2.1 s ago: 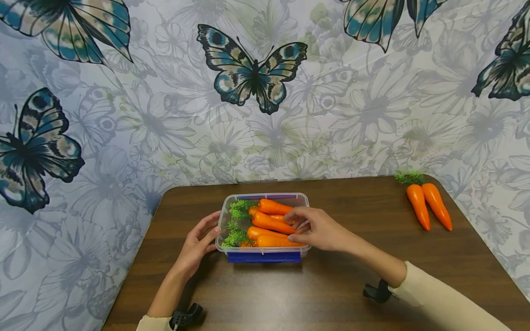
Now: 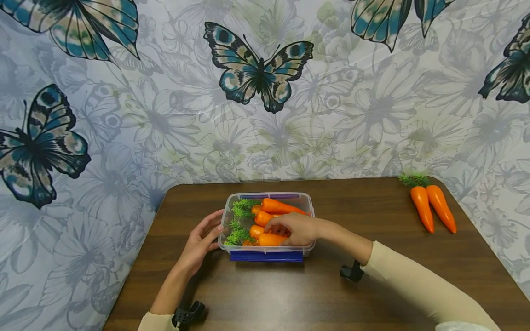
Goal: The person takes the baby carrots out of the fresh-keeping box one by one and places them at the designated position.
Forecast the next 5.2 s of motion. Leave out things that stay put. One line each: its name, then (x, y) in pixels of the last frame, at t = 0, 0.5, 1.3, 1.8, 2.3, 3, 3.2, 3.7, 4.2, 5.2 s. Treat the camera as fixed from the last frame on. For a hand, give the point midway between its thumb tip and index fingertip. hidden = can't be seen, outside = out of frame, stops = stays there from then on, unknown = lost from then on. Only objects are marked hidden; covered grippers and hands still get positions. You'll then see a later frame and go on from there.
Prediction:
orange carrot with green top: (277, 241) (277, 235) (277, 225) (285, 217) (297, 205) (314, 202) (318, 203) (328, 205) (345, 204) (372, 209)
right hand: (266, 238) (264, 232) (264, 219) (272, 210) (286, 197) (304, 191) (309, 191) (319, 192) (337, 191) (365, 195)

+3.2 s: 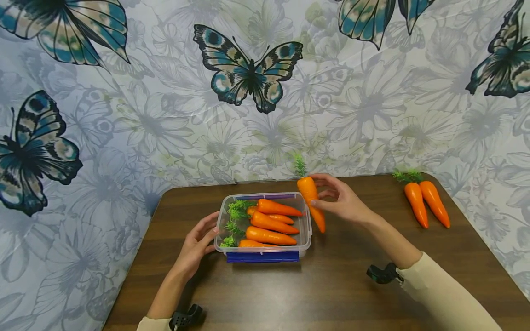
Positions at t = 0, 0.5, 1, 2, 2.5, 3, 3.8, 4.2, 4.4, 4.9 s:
orange carrot with green top: (312, 202) (322, 204) (339, 202) (366, 206) (377, 207) (386, 209) (396, 207) (400, 207) (399, 207) (408, 207)
right hand: (303, 191) (313, 191) (331, 189) (359, 193) (367, 194) (375, 196) (388, 196) (392, 197) (390, 199) (399, 200)

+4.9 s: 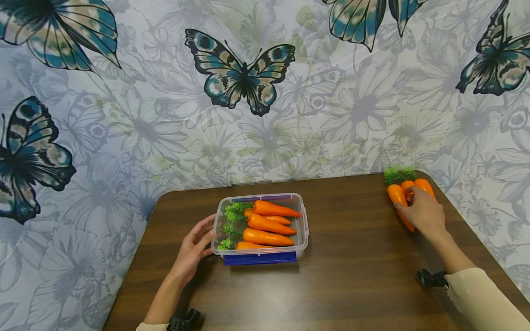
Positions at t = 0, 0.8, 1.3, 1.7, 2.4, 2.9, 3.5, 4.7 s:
right hand: (393, 198) (392, 196) (379, 194) (361, 196) (328, 197) (307, 195) (278, 201) (260, 212)

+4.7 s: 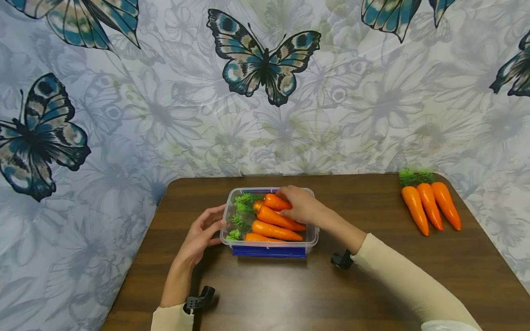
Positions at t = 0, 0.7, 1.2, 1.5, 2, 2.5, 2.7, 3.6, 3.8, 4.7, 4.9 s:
orange carrot with green top: (282, 205) (283, 205) (281, 202) (283, 200) (292, 196) (305, 194) (313, 196) (337, 201) (341, 203) (373, 210) (384, 210)
right hand: (271, 206) (271, 204) (269, 199) (273, 196) (283, 191) (298, 188) (306, 189) (329, 193) (334, 195) (366, 200) (376, 200)

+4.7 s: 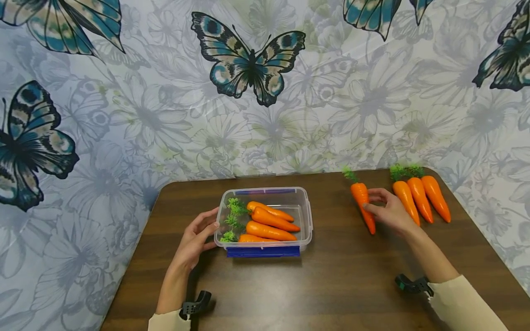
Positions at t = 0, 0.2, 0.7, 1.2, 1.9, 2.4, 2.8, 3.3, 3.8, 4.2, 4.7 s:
orange carrot with green top: (364, 206) (374, 206) (387, 203) (385, 205) (390, 203) stops
right hand: (357, 197) (367, 197) (379, 196) (374, 200) (381, 196) (384, 197) (383, 194) (363, 188) (333, 190) (314, 191) (291, 198)

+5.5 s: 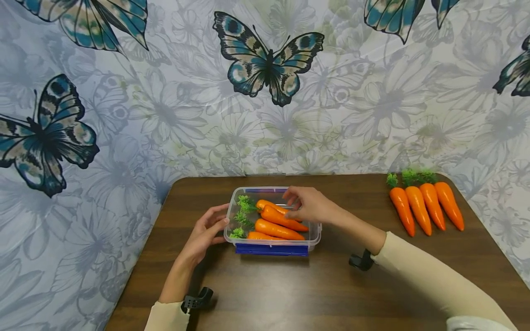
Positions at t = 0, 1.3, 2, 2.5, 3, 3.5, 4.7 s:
orange carrot with green top: (282, 219) (281, 218) (283, 217) (284, 211) (291, 207) (302, 202) (337, 213)
right hand: (277, 209) (268, 218) (266, 213) (268, 204) (275, 197) (288, 189) (326, 197)

